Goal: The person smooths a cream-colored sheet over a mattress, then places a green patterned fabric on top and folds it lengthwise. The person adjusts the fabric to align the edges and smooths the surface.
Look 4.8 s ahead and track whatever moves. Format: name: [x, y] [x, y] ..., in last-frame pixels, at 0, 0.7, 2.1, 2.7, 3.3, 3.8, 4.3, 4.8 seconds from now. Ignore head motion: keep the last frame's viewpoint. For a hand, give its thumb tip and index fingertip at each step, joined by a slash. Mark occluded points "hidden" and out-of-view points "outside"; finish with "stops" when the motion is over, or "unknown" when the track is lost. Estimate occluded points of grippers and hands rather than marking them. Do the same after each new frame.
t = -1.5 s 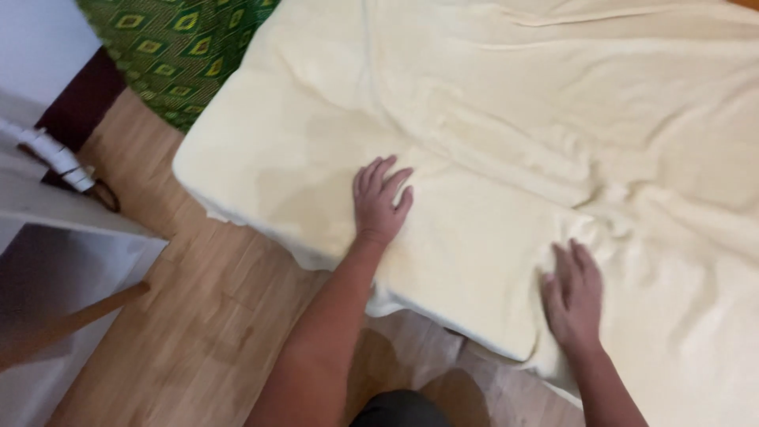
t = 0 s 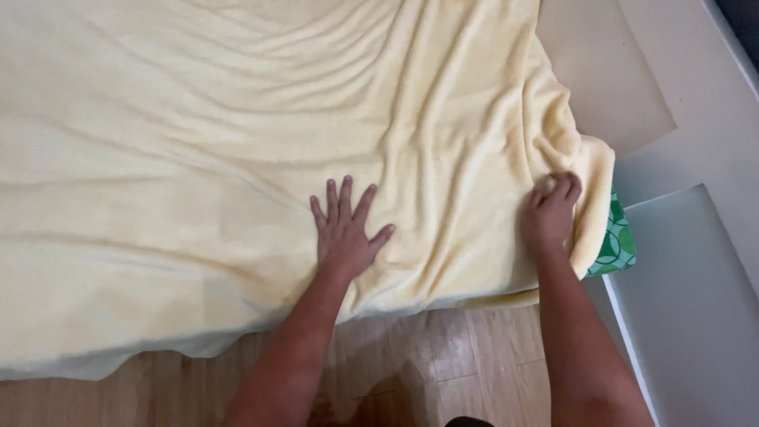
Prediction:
cream fleece sheet: [261, 83] [294, 114] [329, 100] [344, 109] [283, 104] [255, 100] [257, 109] [276, 113]
left hand: [393, 228]/[371, 185] [420, 225]/[403, 182] [515, 320]/[548, 282] [519, 312]/[547, 268] [356, 310]/[380, 250] [357, 304]/[381, 248] [338, 197]/[319, 163] [335, 219]/[319, 181]
right hand: [535, 187]/[549, 176] [667, 206]/[682, 207] [663, 304]/[659, 285] [641, 250]/[665, 241] [588, 232]/[607, 227] [442, 229]/[462, 197] [440, 192]/[459, 163] [433, 209]/[450, 179]

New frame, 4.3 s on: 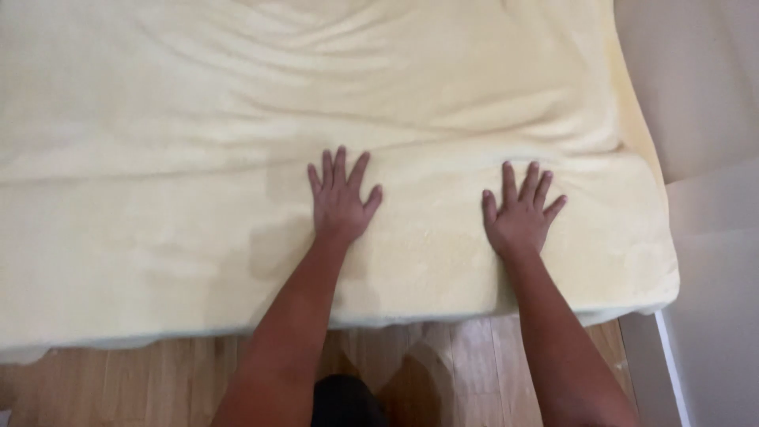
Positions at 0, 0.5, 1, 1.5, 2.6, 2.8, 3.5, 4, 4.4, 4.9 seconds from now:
cream fleece sheet: [308, 95] [322, 108] [320, 94] [328, 106] [317, 83] [320, 85] [325, 83] [327, 92] [300, 92] [271, 56]
left hand: [380, 189]/[364, 153] [374, 210]/[362, 171] [377, 192]/[365, 152] [399, 105]/[385, 69] outside [302, 9]/outside outside outside [269, 7]/outside [272, 78]/[250, 41]
right hand: [486, 193]/[510, 163] [476, 209]/[498, 180] [482, 197]/[502, 171] [583, 125]/[594, 124] [406, 27]/outside [410, 30]/outside outside outside outside [316, 131]/[311, 92]

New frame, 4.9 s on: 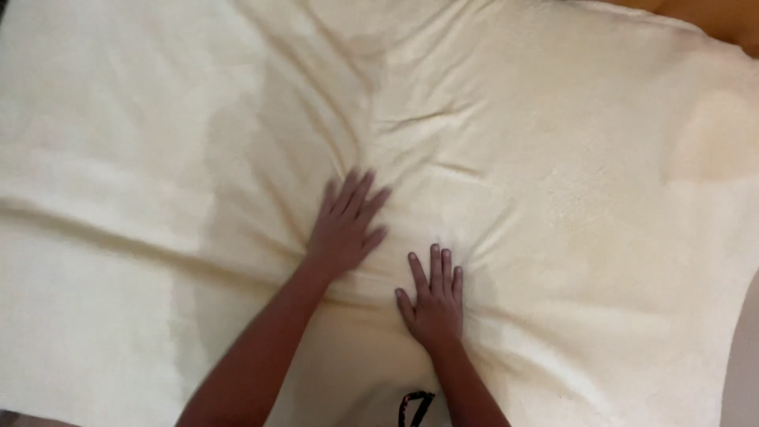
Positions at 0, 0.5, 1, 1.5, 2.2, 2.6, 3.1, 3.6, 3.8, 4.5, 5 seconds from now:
cream fleece sheet: [391, 172] [395, 198] [395, 210] [408, 223] [395, 240] [396, 254] [367, 239] [377, 172] stops
left hand: [384, 230]/[382, 188] [318, 346]/[309, 297] [316, 368]/[313, 328] [300, 386]/[296, 347] outside/[146, 411] outside outside outside unknown
right hand: [398, 296]/[414, 258] [382, 340]/[400, 301] [357, 420]/[364, 385] outside/[341, 414] outside outside outside outside outside unknown

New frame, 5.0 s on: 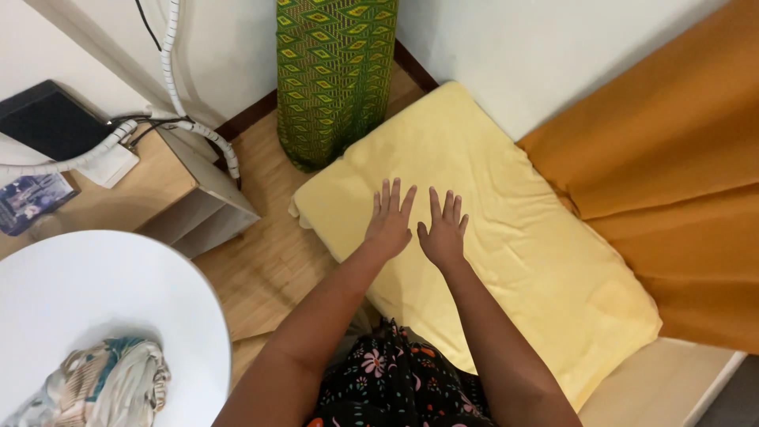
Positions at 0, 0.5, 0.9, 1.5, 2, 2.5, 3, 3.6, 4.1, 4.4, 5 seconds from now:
green patterned fabric bundle: [336, 59] [336, 59] [336, 59] [336, 59] [336, 59] outside outside outside outside [432, 9] [438, 52]
left hand: [408, 232]/[412, 187] [383, 137]/[385, 90] [377, 66]/[375, 18] outside outside outside outside outside outside outside [378, 61]/[406, 13]
right hand: [419, 227]/[435, 189] [391, 135]/[413, 101] [381, 66]/[405, 32] outside outside outside outside outside outside [530, 17]/[532, 18] [477, 115]/[485, 116]

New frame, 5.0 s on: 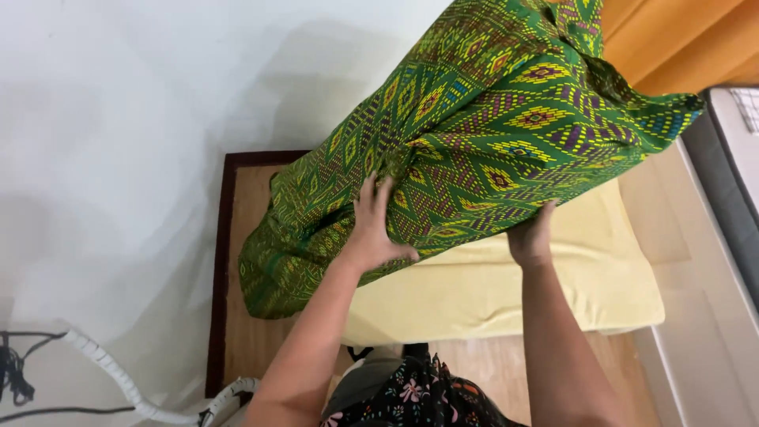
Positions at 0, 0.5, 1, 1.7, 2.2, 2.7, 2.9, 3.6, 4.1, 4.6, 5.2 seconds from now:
green patterned fabric bundle: [445, 172] [450, 169] [481, 171] [431, 181] [380, 193] [372, 190] [370, 185] [362, 189] [387, 216] [406, 234] [390, 178]
left hand: [420, 247]/[386, 174] [411, 209]/[392, 180] [440, 209]/[434, 201] [437, 230]/[427, 212] [464, 258]/[456, 226] [416, 264]/[394, 240] [398, 263]/[390, 233] [380, 239]/[379, 234] [405, 246]/[405, 239] [445, 268]/[439, 260] [416, 218]/[403, 186]
right hand: [560, 198]/[531, 176] [531, 209]/[526, 198] [627, 169]/[677, 129] [598, 181]/[614, 143] [561, 233]/[575, 200] [460, 245]/[451, 215] [446, 247]/[440, 213] [437, 235]/[442, 232] [472, 232]/[481, 232] [491, 249]/[495, 251] [457, 209]/[454, 172]

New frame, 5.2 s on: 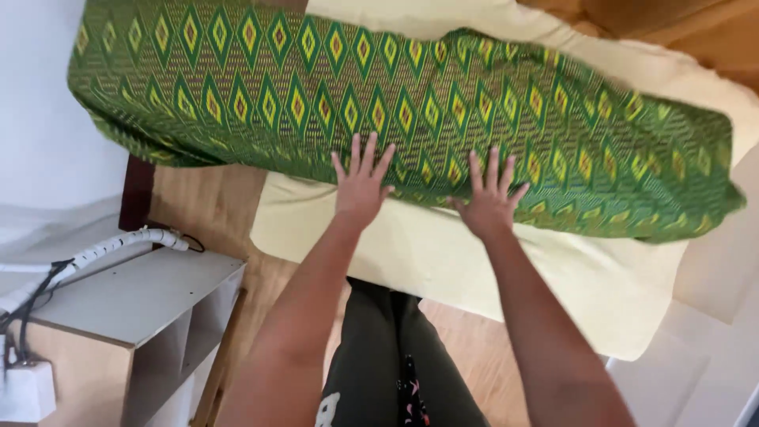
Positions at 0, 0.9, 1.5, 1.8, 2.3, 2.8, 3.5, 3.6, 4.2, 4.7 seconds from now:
green patterned fabric bundle: [397, 119] [402, 132] [394, 147] [424, 217] [468, 260] [491, 237] [490, 216] stops
left hand: [392, 189]/[392, 144] [313, 154]/[321, 167] [307, 203]/[313, 219] [344, 231]/[354, 248] [443, 262]/[438, 255] [444, 339]/[440, 320] [466, 364]/[461, 355] [480, 371]/[476, 362] [586, 394]/[580, 368] [604, 369]/[616, 334]
right hand: [451, 200]/[472, 152] [484, 202]/[483, 193] [509, 249]/[510, 245] [543, 321]/[546, 319] [560, 328]/[564, 327] [523, 378]/[531, 356] [533, 407]/[532, 394] [543, 415]/[542, 401] [640, 419]/[648, 399] [643, 385]/[665, 356]

